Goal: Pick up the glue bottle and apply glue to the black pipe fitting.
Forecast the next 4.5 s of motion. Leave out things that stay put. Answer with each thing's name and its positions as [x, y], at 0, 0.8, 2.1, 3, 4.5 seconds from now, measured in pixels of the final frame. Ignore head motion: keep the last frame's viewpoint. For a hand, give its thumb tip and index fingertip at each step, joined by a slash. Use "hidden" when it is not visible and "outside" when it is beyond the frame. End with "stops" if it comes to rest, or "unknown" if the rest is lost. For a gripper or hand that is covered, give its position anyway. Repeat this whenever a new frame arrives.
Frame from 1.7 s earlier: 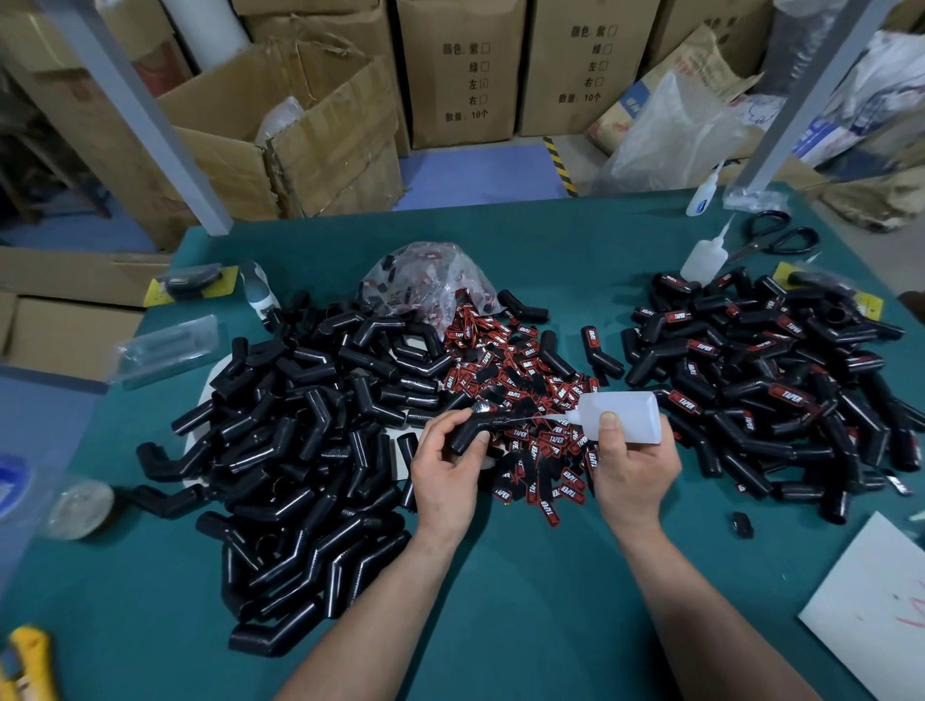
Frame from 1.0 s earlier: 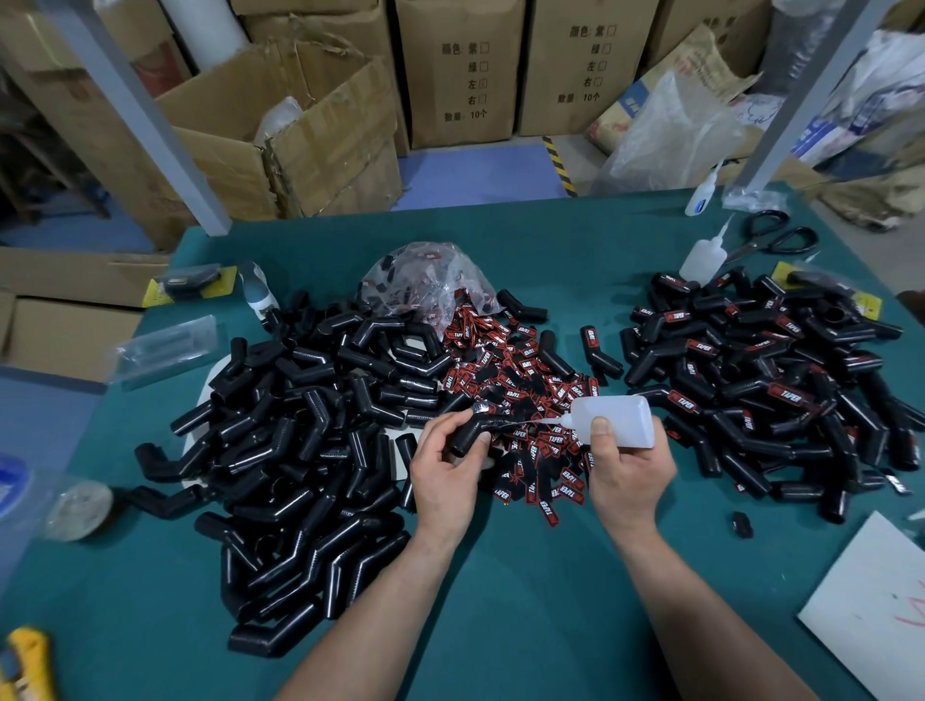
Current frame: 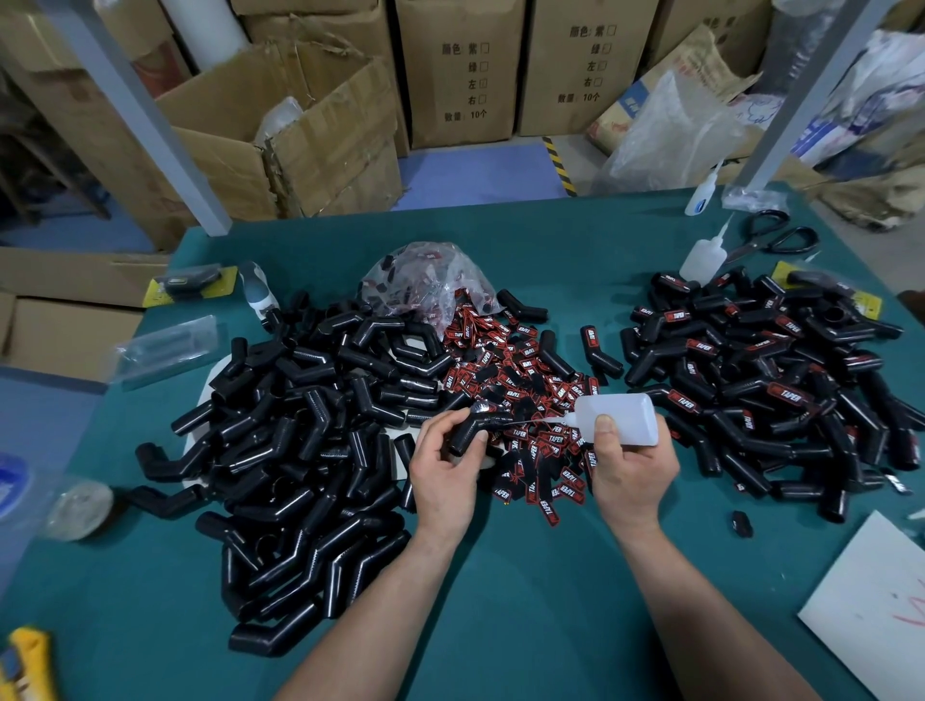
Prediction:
right hand: [608, 417]/[613, 412] [606, 414]/[613, 410] [604, 417]/[611, 413] [602, 418]/[608, 416] [599, 405]/[630, 370]

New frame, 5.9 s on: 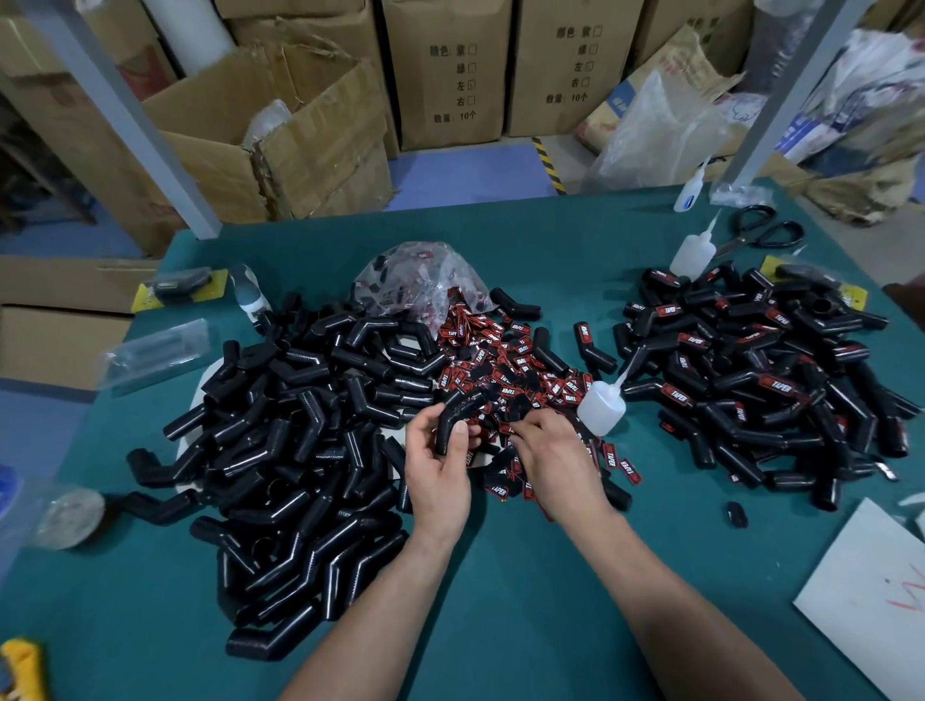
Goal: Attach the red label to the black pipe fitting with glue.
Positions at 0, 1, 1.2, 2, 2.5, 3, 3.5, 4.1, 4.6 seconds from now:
black angled pipe fitting: [458, 412] [460, 411] [461, 410] [476, 420] [472, 418] [477, 420] [480, 431] stops
small red label: hidden hidden hidden [511, 418] [519, 407] [520, 409] [497, 426] stops
left hand: [456, 421]/[442, 404] [458, 419]/[445, 403] [459, 420]/[447, 403] [473, 423]/[461, 406] [469, 425]/[456, 403] [479, 433]/[471, 406] [488, 436]/[478, 405] stops
right hand: [518, 437]/[515, 430] [532, 430]/[521, 435] [511, 424]/[516, 421] [515, 427]/[517, 418] [536, 413]/[528, 398] [536, 412]/[533, 402] [513, 424]/[506, 418] stops

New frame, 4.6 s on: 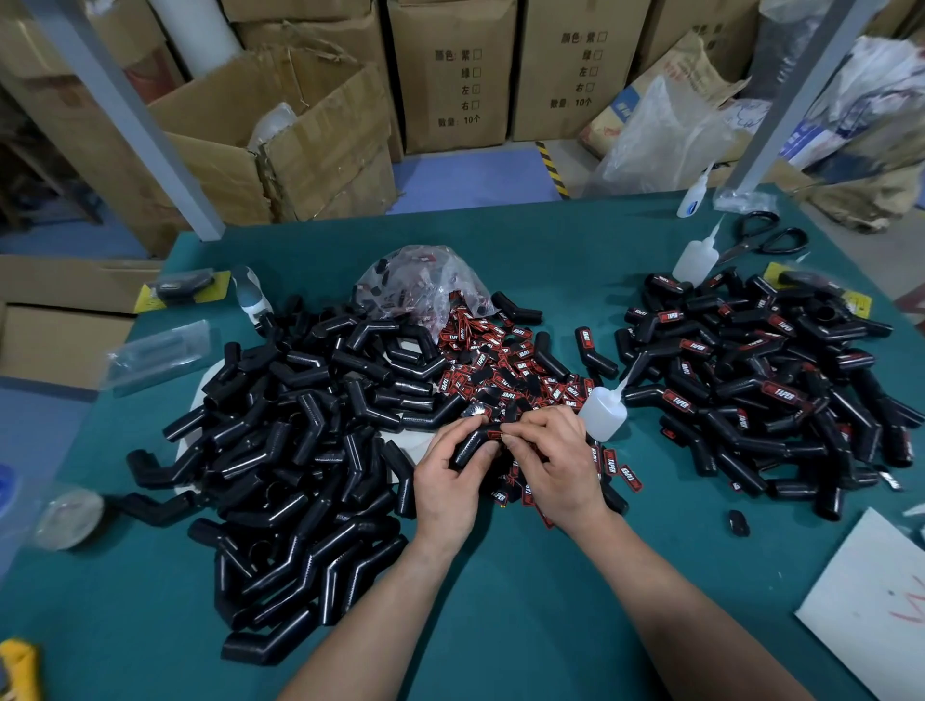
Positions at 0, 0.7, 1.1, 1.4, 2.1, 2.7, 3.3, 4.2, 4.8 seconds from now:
right hand: [508, 432]/[505, 424] [507, 433]/[504, 425] [537, 418]/[531, 401] [512, 428]/[511, 410] [507, 434]/[510, 417] [507, 437]/[509, 416] [511, 433]/[509, 409] [507, 440]/[499, 427] [507, 441]/[499, 427]

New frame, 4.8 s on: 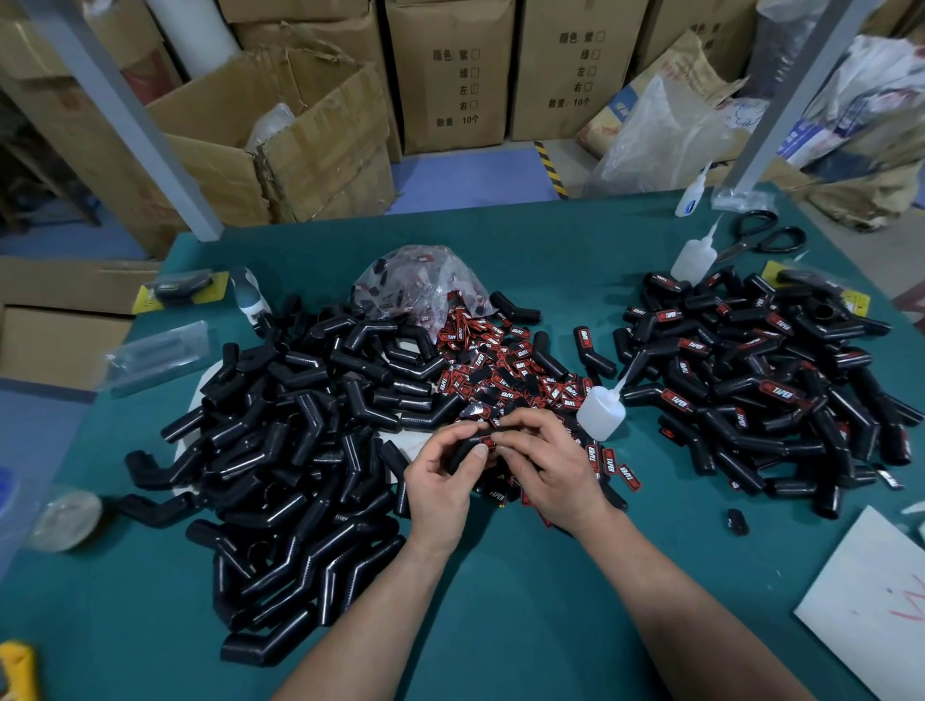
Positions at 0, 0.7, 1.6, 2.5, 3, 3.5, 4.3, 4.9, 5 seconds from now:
black angled pipe fitting: [476, 444] [476, 446] [485, 444] [482, 443] [483, 444] [475, 431] [484, 428] stops
left hand: [479, 443]/[475, 423] [487, 450]/[476, 427] [480, 445]/[487, 429] [480, 443]/[484, 431] [482, 443]/[486, 430] [479, 442]/[443, 407] [492, 443]/[461, 397] stops

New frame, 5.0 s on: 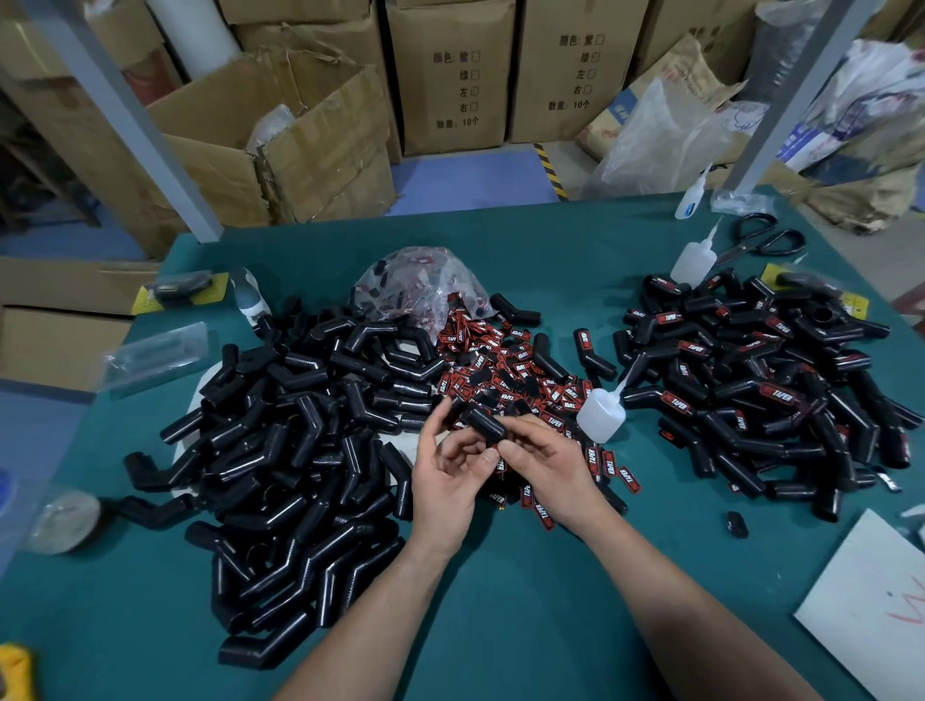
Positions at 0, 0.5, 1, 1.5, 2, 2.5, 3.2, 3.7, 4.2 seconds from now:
black angled pipe fitting: [488, 428] [516, 428] [499, 443] [489, 435] [486, 437] [484, 431] [498, 434] stops
left hand: [495, 449]/[455, 401] [500, 451]/[496, 423] [486, 452]/[472, 424] [478, 441]/[462, 415] [481, 443]/[471, 422] [478, 436]/[474, 416] [492, 442]/[492, 425] [496, 444]/[492, 427] [503, 444]/[495, 425]
right hand: [501, 442]/[492, 416] [507, 445]/[510, 416] [506, 438]/[505, 413] [501, 439]/[500, 437] [498, 444]/[498, 442] [496, 446]/[494, 425] [508, 440]/[505, 420] [509, 442]/[504, 427] [516, 433]/[513, 410]

